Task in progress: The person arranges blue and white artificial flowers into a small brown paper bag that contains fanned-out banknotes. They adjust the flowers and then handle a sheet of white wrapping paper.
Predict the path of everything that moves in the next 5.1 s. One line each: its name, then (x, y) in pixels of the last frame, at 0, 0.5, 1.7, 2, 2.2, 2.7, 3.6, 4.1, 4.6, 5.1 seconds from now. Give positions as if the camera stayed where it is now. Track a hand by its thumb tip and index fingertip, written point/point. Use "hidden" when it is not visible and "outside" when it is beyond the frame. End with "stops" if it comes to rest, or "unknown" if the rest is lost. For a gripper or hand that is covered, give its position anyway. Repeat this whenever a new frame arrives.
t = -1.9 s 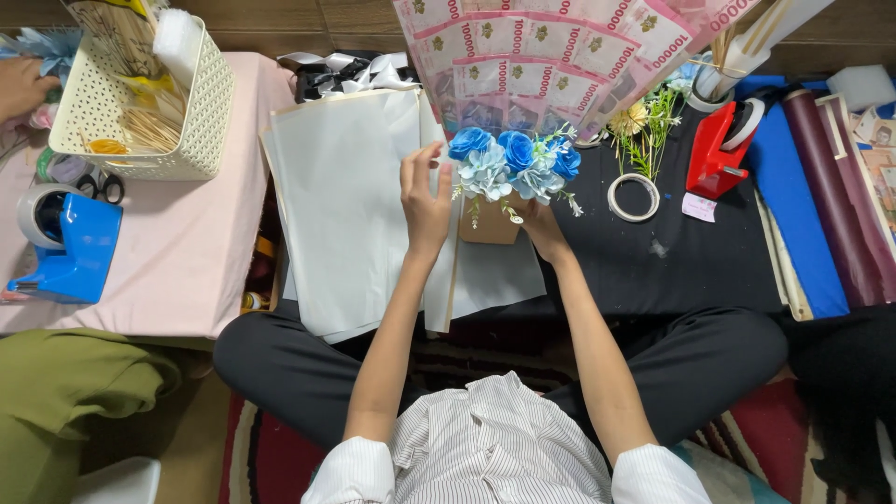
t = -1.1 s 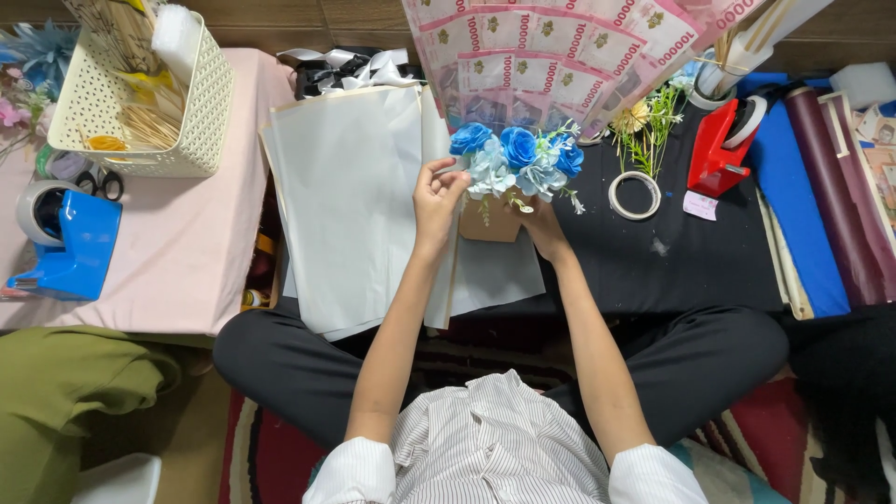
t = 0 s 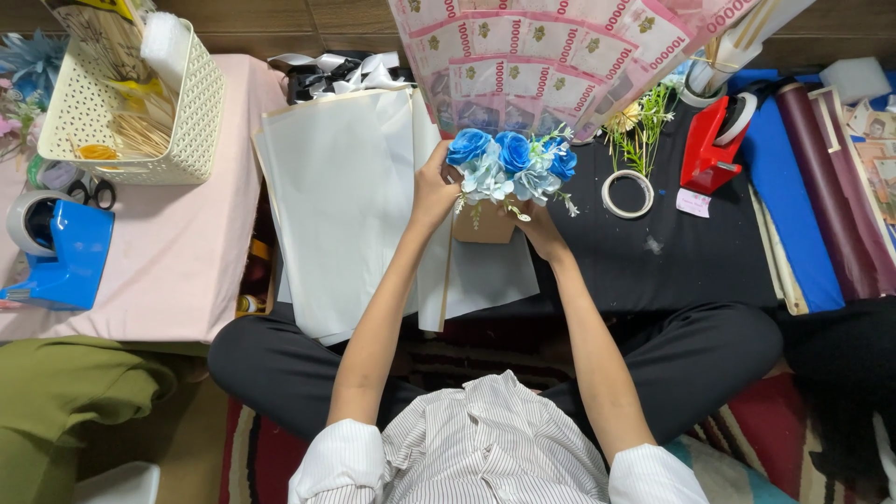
left hand: (465, 180)/(469, 147) (465, 184)/(483, 137) (447, 155)/(435, 141) (464, 166)/(450, 147) (458, 156)/(433, 131) (515, 177)/(516, 178) (501, 174)/(500, 185) (537, 175)/(547, 170) (526, 181)/(521, 180) (552, 161)/(549, 154)

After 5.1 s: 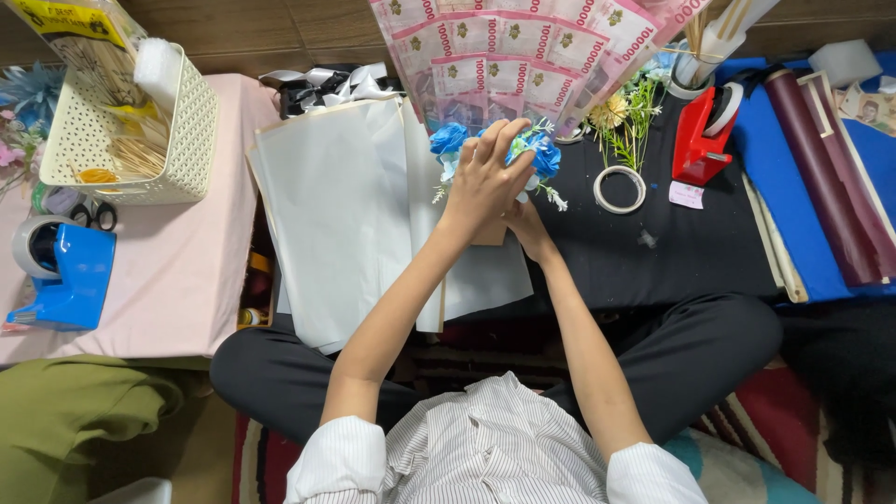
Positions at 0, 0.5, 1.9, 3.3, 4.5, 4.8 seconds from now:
white gold-edged wrapping paper sheet: (444, 232) (444, 232) (420, 232) (424, 220) stops
left hand: (533, 161)/(530, 154) (459, 178)/(463, 160) (361, 221)/(352, 209) (489, 133)/(494, 135) (494, 144)/(500, 137) (528, 178)/(533, 182)

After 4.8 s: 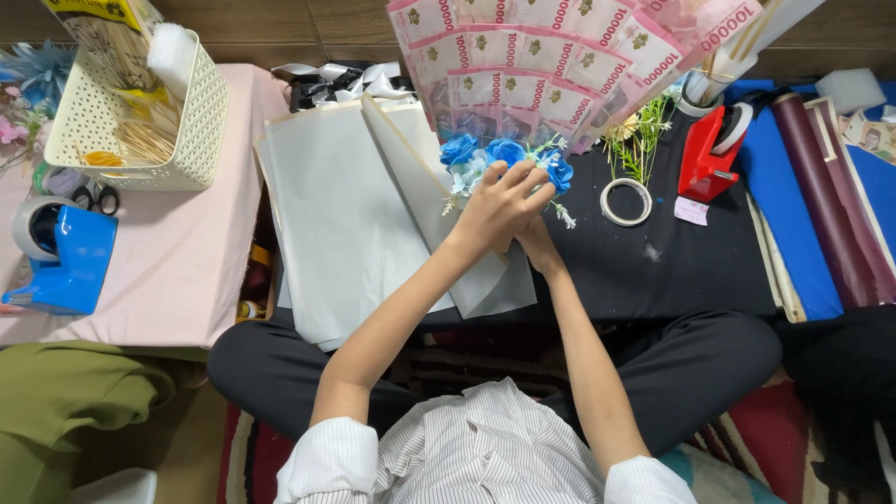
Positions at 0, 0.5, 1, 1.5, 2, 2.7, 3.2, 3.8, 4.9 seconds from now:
left hand: (543, 185)/(549, 189) (524, 208)/(532, 203) (564, 175)/(571, 147) (513, 170)/(541, 164) (516, 174)/(536, 155) (556, 213)/(559, 223) (525, 200)/(531, 196) (555, 241)/(559, 225) (503, 191)/(502, 159)
right hand: (497, 216)/(506, 198) (496, 215)/(505, 195) (498, 213)/(508, 193) (499, 210)/(514, 194) (501, 215)/(516, 188) (496, 217)/(515, 186) (513, 227)/(521, 194) (508, 217)/(507, 189) (494, 213)/(516, 178)

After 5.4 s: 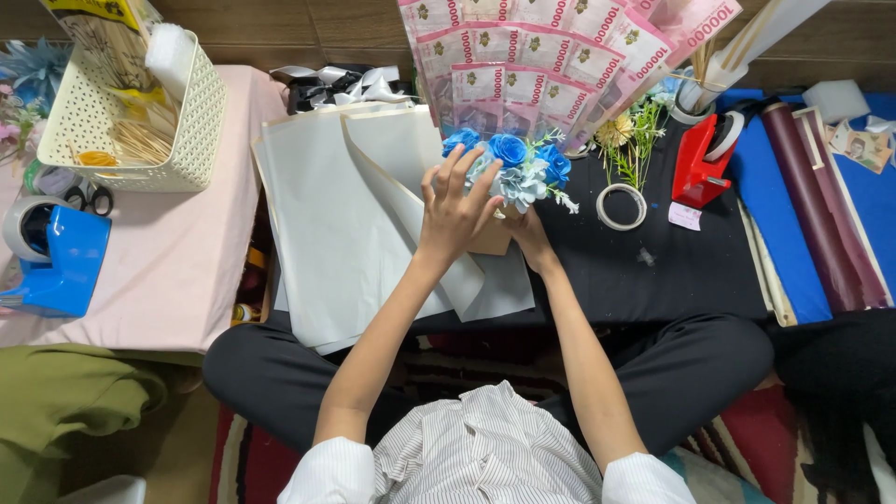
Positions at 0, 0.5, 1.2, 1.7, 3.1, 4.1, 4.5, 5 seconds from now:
banknote bouquet with blue flowers in brown paper base: (507, 146) (508, 145) (513, 143) (523, 135) (537, 26) stops
left hand: (503, 193)/(500, 163) (457, 208)/(447, 177) (461, 275)/(441, 273) (417, 249)/(421, 247) (433, 251)/(402, 215) (427, 249)/(400, 220) (427, 246)/(398, 220) (419, 244)/(399, 221)
right hand: (493, 218)/(509, 185) (490, 218)/(511, 187) (493, 216)/(514, 187) (495, 207)/(511, 183) (521, 95)/(534, 85) (548, 100)/(559, 67) (508, 221)/(507, 192) (503, 257)/(504, 233)

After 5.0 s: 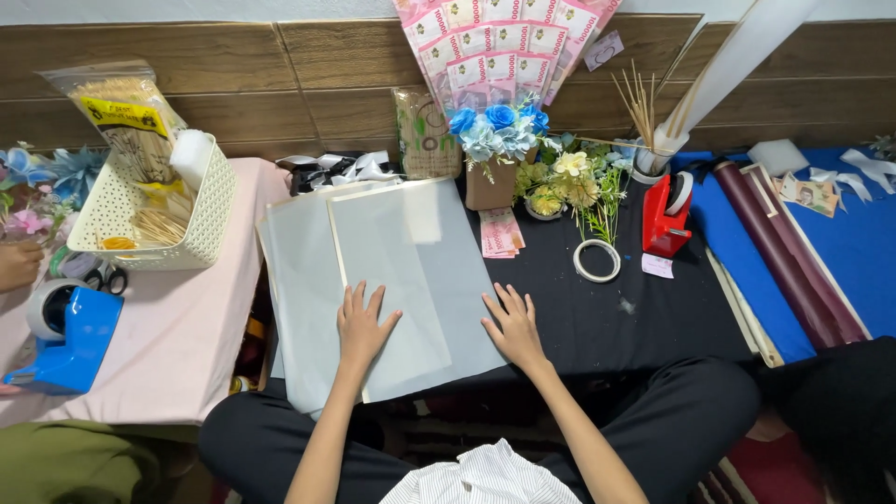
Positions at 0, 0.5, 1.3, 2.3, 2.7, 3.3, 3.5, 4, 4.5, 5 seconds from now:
left hand: (402, 311)/(383, 290) (375, 313)/(359, 288) (380, 345)/(357, 313) (444, 325)/(416, 291) (441, 321)/(415, 285) (435, 318)/(413, 288) (432, 317)/(410, 286) (445, 321)/(415, 283) (422, 279)/(402, 258) (400, 255)/(376, 234)
right hand: (483, 319)/(482, 296) (492, 319)/(481, 295) (487, 313)/(479, 294) (477, 326)/(471, 310) (480, 325)/(471, 297) (459, 339)/(454, 315) stops

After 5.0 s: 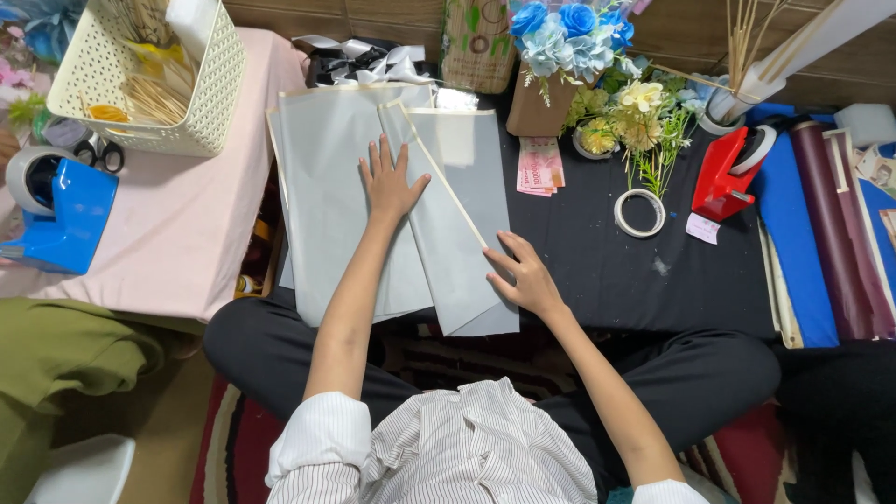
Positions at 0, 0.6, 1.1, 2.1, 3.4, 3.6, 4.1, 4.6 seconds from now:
left hand: (430, 175)/(405, 147) (431, 190)/(399, 156) (457, 239)/(430, 203) (463, 245)/(437, 205) stops
right hand: (486, 273)/(483, 250) (493, 264)/(489, 242) (496, 262)/(489, 243) (492, 266)/(485, 244) (744, 166)/(733, 175) (752, 171)/(749, 181) (759, 167)/(750, 176) (727, 193)/(727, 198)

